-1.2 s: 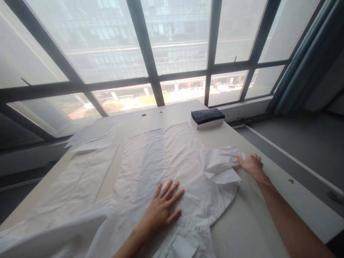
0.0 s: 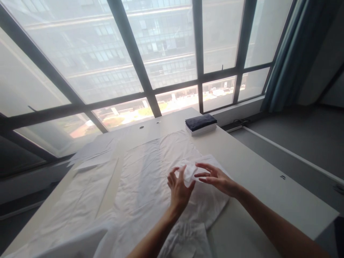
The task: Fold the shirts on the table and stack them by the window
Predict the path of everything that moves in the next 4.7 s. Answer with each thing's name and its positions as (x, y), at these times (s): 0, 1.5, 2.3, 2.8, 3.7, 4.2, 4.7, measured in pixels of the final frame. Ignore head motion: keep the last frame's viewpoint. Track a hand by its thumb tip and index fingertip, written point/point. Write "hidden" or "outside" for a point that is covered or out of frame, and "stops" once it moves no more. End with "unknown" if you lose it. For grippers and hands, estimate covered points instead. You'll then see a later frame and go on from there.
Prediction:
left hand: (192, 181)/(185, 166) (134, 161)/(134, 157) (130, 165)/(126, 160) (132, 170)/(127, 163) (147, 169)/(148, 163) (148, 166)/(146, 162) unknown
right hand: (206, 178)/(199, 164) (205, 173)/(201, 164) (201, 156)/(197, 156) (198, 159)/(198, 158) (200, 160)/(199, 159) stops

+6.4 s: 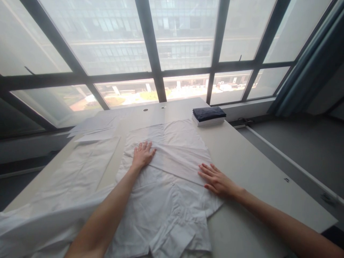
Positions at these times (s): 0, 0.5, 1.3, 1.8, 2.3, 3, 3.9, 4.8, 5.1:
left hand: (154, 149)/(151, 143) (154, 149)/(150, 143) (155, 150)/(151, 143) (181, 157)/(182, 146) (152, 151)/(150, 144) (152, 151)/(150, 144) (164, 154)/(164, 146) (165, 186)/(166, 173) (164, 188)/(166, 175)
right hand: (204, 187)/(197, 173) (191, 160)/(190, 148) (202, 150)/(203, 143) (190, 168)/(191, 153) (190, 168)/(192, 153) (169, 159)/(172, 149) (188, 170)/(187, 160) stops

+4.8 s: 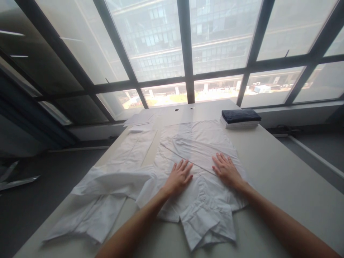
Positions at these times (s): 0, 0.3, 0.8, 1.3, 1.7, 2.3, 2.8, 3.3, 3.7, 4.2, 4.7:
left hand: (191, 174)/(192, 164) (191, 176)/(192, 166) (190, 203)/(197, 189) (186, 240)/(195, 218) (187, 223)/(188, 222) (183, 195)/(183, 193) (190, 193)/(197, 185) (202, 203)/(207, 184) (191, 204)/(192, 182) (193, 189)/(198, 174) (198, 197)/(201, 179)
right hand: (214, 167)/(213, 158) (215, 167)/(213, 158) (223, 190)/(217, 188) (239, 214)/(222, 209) (229, 213)/(224, 208) (225, 195)/(231, 203) (224, 186)/(217, 184) (202, 207)/(201, 181) (209, 207)/(207, 183) (211, 183)/(203, 168) (217, 191)/(205, 176)

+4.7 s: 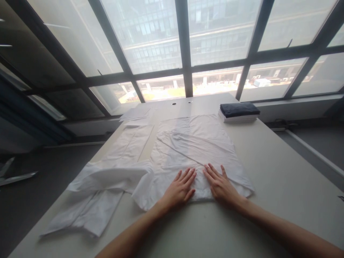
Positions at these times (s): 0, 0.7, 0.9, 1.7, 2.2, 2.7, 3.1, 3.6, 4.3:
left hand: (195, 190)/(198, 173) (196, 191)/(199, 174) (196, 191)/(199, 174) (188, 185)/(191, 170) (75, 184)/(76, 179) unknown
right hand: (214, 184)/(202, 170) (206, 184)/(202, 170) (206, 184)/(203, 171) (208, 183)/(203, 171) (210, 184)/(204, 174) (211, 182)/(206, 173) (211, 181)/(206, 172) (213, 177)/(208, 169) (197, 153)/(195, 148)

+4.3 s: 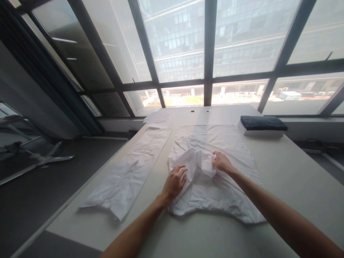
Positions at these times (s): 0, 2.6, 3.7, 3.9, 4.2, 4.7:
left hand: (185, 176)/(189, 171) (183, 165)/(184, 158) (180, 193)/(187, 180) (182, 186)/(187, 174) (186, 165)/(187, 157) (186, 167)/(187, 159)
right hand: (213, 161)/(212, 156) (237, 140)/(240, 135) (222, 148)/(223, 142) (222, 148)/(223, 141) (225, 145)/(225, 141) (235, 139)/(236, 139)

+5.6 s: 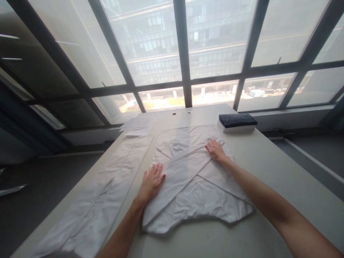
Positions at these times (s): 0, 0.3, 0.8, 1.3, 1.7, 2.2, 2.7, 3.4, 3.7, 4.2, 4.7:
left hand: (164, 175)/(163, 166) (160, 174)/(158, 166) (152, 167)/(154, 163) (149, 167)/(151, 164) (165, 175)/(166, 166) unknown
right hand: (206, 146)/(207, 141) (215, 144)/(218, 140) (214, 145)/(218, 141) (214, 146)/(216, 142) (217, 143)/(217, 140) (204, 162)/(206, 153) (204, 163)/(206, 154) unknown

